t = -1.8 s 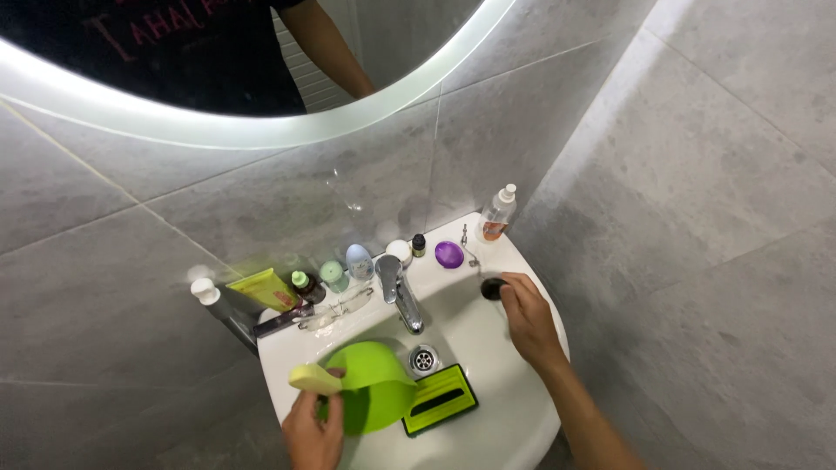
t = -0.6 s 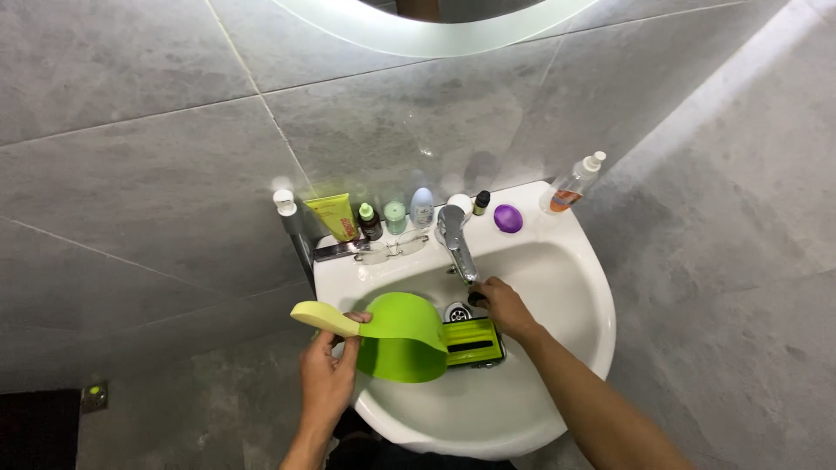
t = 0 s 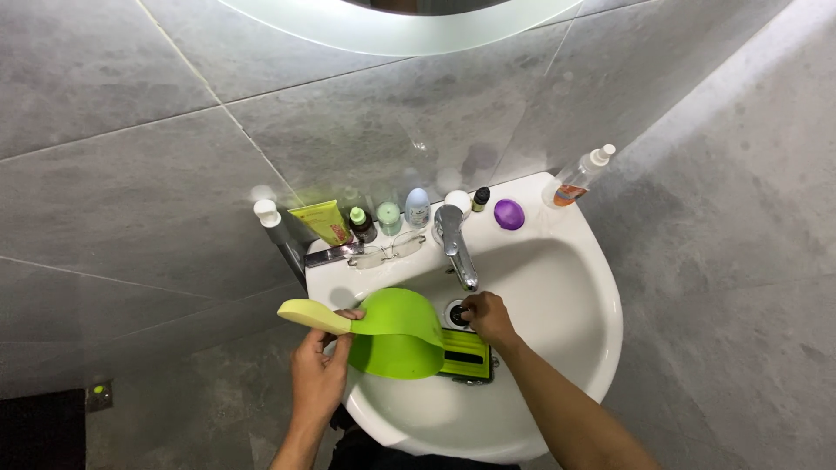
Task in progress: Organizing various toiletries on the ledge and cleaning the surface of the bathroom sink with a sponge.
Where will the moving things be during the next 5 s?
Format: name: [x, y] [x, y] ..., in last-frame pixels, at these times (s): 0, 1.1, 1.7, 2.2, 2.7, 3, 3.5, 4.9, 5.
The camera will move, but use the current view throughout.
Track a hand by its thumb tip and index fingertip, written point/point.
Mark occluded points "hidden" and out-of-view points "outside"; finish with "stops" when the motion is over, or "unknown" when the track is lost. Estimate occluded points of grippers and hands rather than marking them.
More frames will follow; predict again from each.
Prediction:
green plastic water scoop with yellow handle: [391, 333] [389, 325] [386, 332] [390, 347] [376, 361] [383, 368] [419, 382] [449, 406] [456, 394]
green scrub sponge with handle: [465, 355] [465, 355] [465, 355] [453, 348] [473, 400] [486, 382] [505, 351] [385, 352] [396, 353]
left hand: [349, 337]/[356, 319] [352, 338]/[357, 322] [341, 338]/[345, 325] [341, 342]/[347, 328] [336, 344]/[341, 328] [344, 357]/[347, 340] [396, 383]/[399, 362] [375, 361]/[373, 354] [379, 354]/[379, 356]
right hand: [465, 318]/[464, 311] [448, 298]/[452, 305] [480, 345]/[476, 326] [444, 342]/[457, 344] [479, 385]/[489, 382] [489, 367]/[497, 374] [514, 343]/[519, 348] [411, 452]/[406, 434] [417, 464]/[441, 450]

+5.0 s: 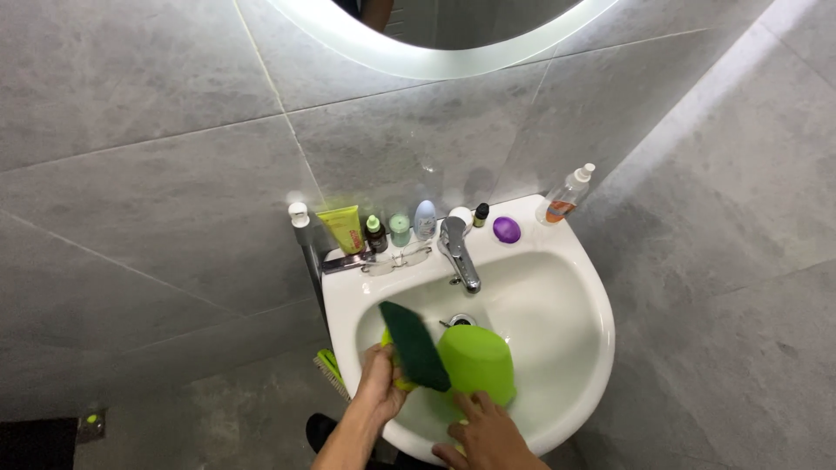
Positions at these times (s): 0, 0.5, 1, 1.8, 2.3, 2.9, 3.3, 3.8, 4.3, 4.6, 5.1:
green plastic water scoop with yellow handle: [475, 364] [522, 356] [545, 314] stops
green scrub sponge with handle: [414, 346] [451, 348] [467, 331] [462, 330] [488, 300] [441, 324] [449, 321] [487, 312] [432, 345] [431, 371] [448, 355]
chrome faucet lever: [452, 234] [452, 234] [461, 229] [461, 231] [461, 231] [461, 231] [461, 231] [461, 231] [461, 231] [461, 231] [470, 232]
left hand: [397, 349]/[398, 350] [433, 328]/[442, 336] [453, 325]/[466, 336] [442, 307]/[468, 321] [461, 302]/[476, 304] [434, 325]/[427, 331] [427, 318]/[428, 325] [455, 308]/[460, 313] [429, 338]/[422, 337] [420, 367]/[410, 337] [448, 367]/[444, 339]
right hand: [434, 451]/[456, 442] [535, 348]/[542, 336] [467, 236]/[459, 238] [494, 292]/[493, 296] [507, 296]/[514, 294] [456, 331]/[461, 299] [478, 318]/[491, 296] [504, 325]/[533, 316] [450, 392]/[447, 376] [490, 253]/[478, 223] [480, 261]/[477, 245]

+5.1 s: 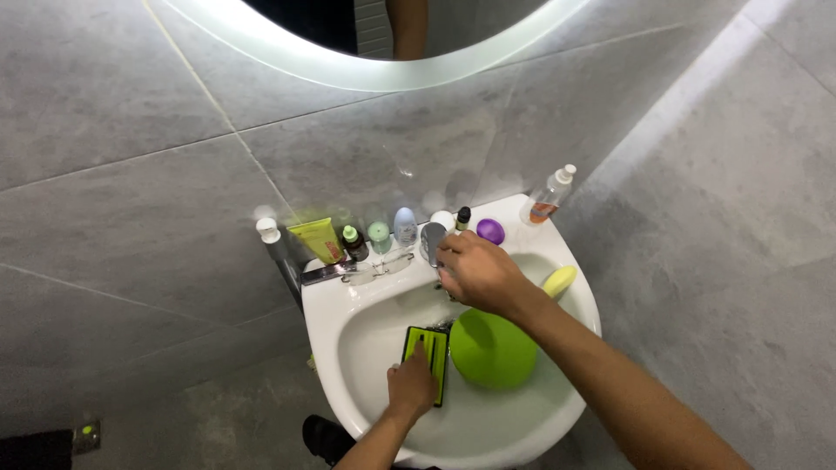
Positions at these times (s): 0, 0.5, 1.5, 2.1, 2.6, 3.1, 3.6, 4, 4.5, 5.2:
green plastic water scoop with yellow handle: [495, 347] [495, 347] [495, 347] [508, 338] [506, 308] [450, 349] [369, 356] [330, 358] [266, 381] [261, 396]
green scrub sponge with handle: [425, 363] [409, 368] [432, 411] [456, 400] [491, 415] [518, 345] [418, 417] [456, 371] [425, 411] [438, 408]
left hand: [423, 377]/[419, 347] [396, 364]/[388, 357] [445, 400]/[438, 402] [532, 311]/[530, 298] [495, 351]/[510, 336] [448, 399]/[465, 388] [376, 418]/[385, 409] [398, 425]/[387, 431] [349, 427]/[345, 422] [343, 412]/[330, 418]
right hand: [443, 273]/[439, 256] [530, 333]/[513, 308] [444, 378]/[442, 377] [469, 391]/[457, 383] [481, 399]/[492, 403] [499, 346]/[493, 330] [405, 381]/[406, 374] [465, 350]/[463, 359] [417, 371]/[413, 375] [429, 386]/[441, 394]

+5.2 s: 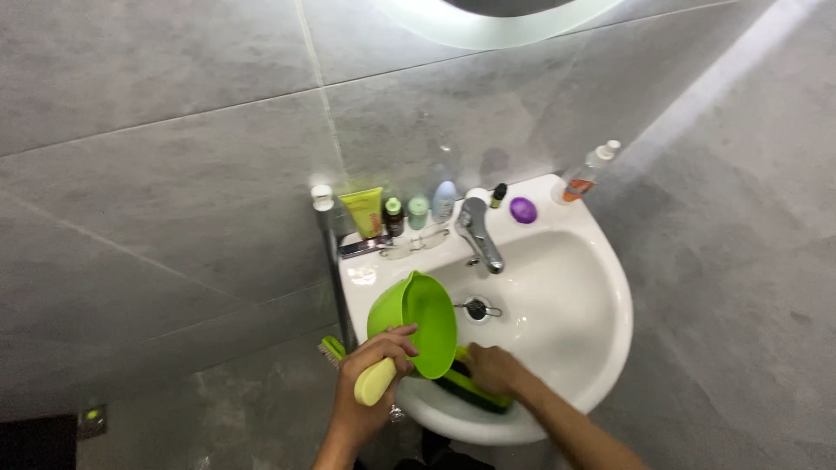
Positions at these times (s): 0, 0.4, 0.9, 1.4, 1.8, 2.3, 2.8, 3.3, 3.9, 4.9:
green plastic water scoop with yellow handle: [411, 325] [420, 329] [419, 319] [424, 327] [416, 319] [428, 331] [428, 341] [402, 350] [426, 339] [432, 336]
green scrub sponge with handle: [473, 381] [535, 324] [497, 362] [541, 321] [442, 375] [565, 303] [459, 267] [463, 314] [535, 298] [502, 349]
left hand: [410, 373]/[403, 376] [426, 373]/[424, 370] [424, 360]/[416, 359] [429, 367]/[422, 361] [423, 365]/[417, 360] [428, 372]/[419, 368] [416, 384]/[403, 379] [369, 392]/[348, 392] [422, 371]/[419, 363] [436, 374]/[432, 372]
right hand: [464, 360]/[475, 368] [501, 327]/[521, 324] [492, 353]/[493, 335] [508, 331]/[526, 330] [429, 358]/[435, 364] [538, 313]/[543, 302] [489, 291]/[485, 283] [439, 337]/[439, 336] [529, 308]/[536, 309] [484, 340]/[497, 343]

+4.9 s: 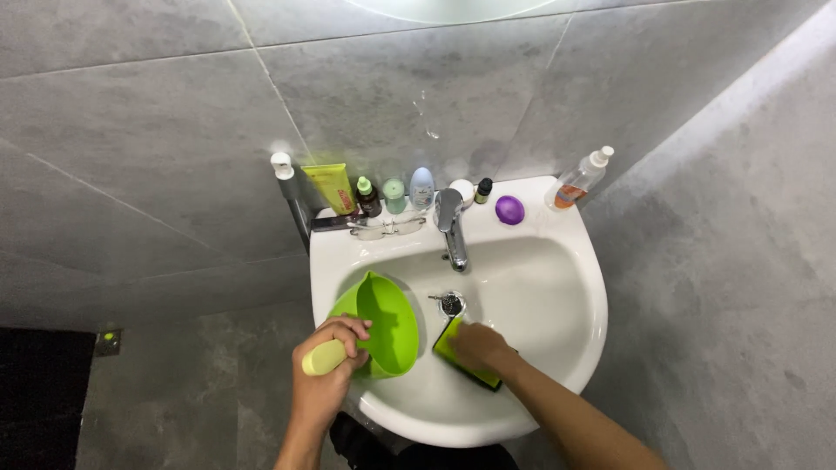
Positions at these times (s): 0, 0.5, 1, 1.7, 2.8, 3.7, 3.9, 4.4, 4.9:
green plastic water scoop with yellow handle: [374, 325] [361, 337] [369, 339] [374, 338] [377, 331] [372, 331] [370, 328] [383, 332] [400, 336]
green scrub sponge with handle: [470, 352] [442, 337] [442, 337] [442, 337] [442, 337] [442, 337] [435, 343] [505, 342] [537, 322]
black drain plug with chain: [451, 304] [451, 304] [450, 308] [453, 307] [486, 301] [442, 302] [445, 303] [453, 307] [453, 307]
left hand: [363, 363]/[353, 361] [345, 377]/[328, 377] [351, 378]/[334, 379] [354, 375]/[336, 374] [353, 370]/[337, 369] [354, 368]/[339, 362] [358, 365]/[343, 361] [377, 372]/[373, 366] [397, 375]/[394, 370]
right hand: [452, 340]/[467, 346] [442, 311]/[445, 285] [474, 280]/[471, 288] [493, 269]/[489, 282] [500, 297]/[487, 287] [446, 311]/[448, 305] [423, 318]/[427, 324] [501, 337]/[486, 328] [515, 333]/[522, 324]

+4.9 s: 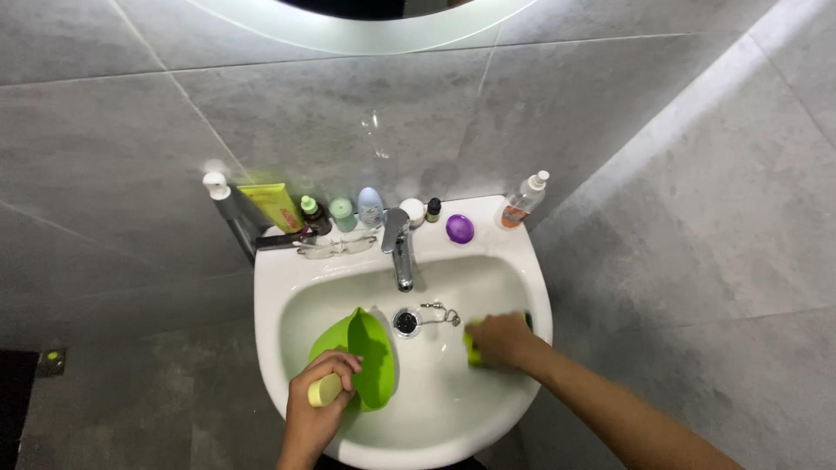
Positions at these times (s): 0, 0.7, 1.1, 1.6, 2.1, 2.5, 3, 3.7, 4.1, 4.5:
green plastic water scoop with yellow handle: [354, 359] [358, 355] [366, 361] [381, 363] [386, 358] [349, 342] [375, 348] stops
green scrub sponge with handle: [496, 341] [515, 318] [427, 411] [468, 394] [465, 400] [402, 400] [469, 354] [477, 363] [461, 390] [449, 386]
left hand: [349, 400]/[345, 396] [352, 393]/[348, 394] [357, 381]/[352, 372] [353, 367]/[345, 360] [366, 383]/[363, 363] [352, 403]/[360, 391] [373, 410]/[380, 395] [356, 411]/[362, 396] [361, 403]/[357, 386] [346, 385]/[335, 372]
right hand: [475, 352]/[482, 343] [492, 333]/[496, 309] [431, 390]/[414, 386] [454, 381]/[462, 375] [453, 383]/[463, 388] [407, 389]/[411, 375] [473, 356]/[473, 340] [468, 347]/[478, 353] [446, 372]/[469, 389] [427, 368]/[454, 384]

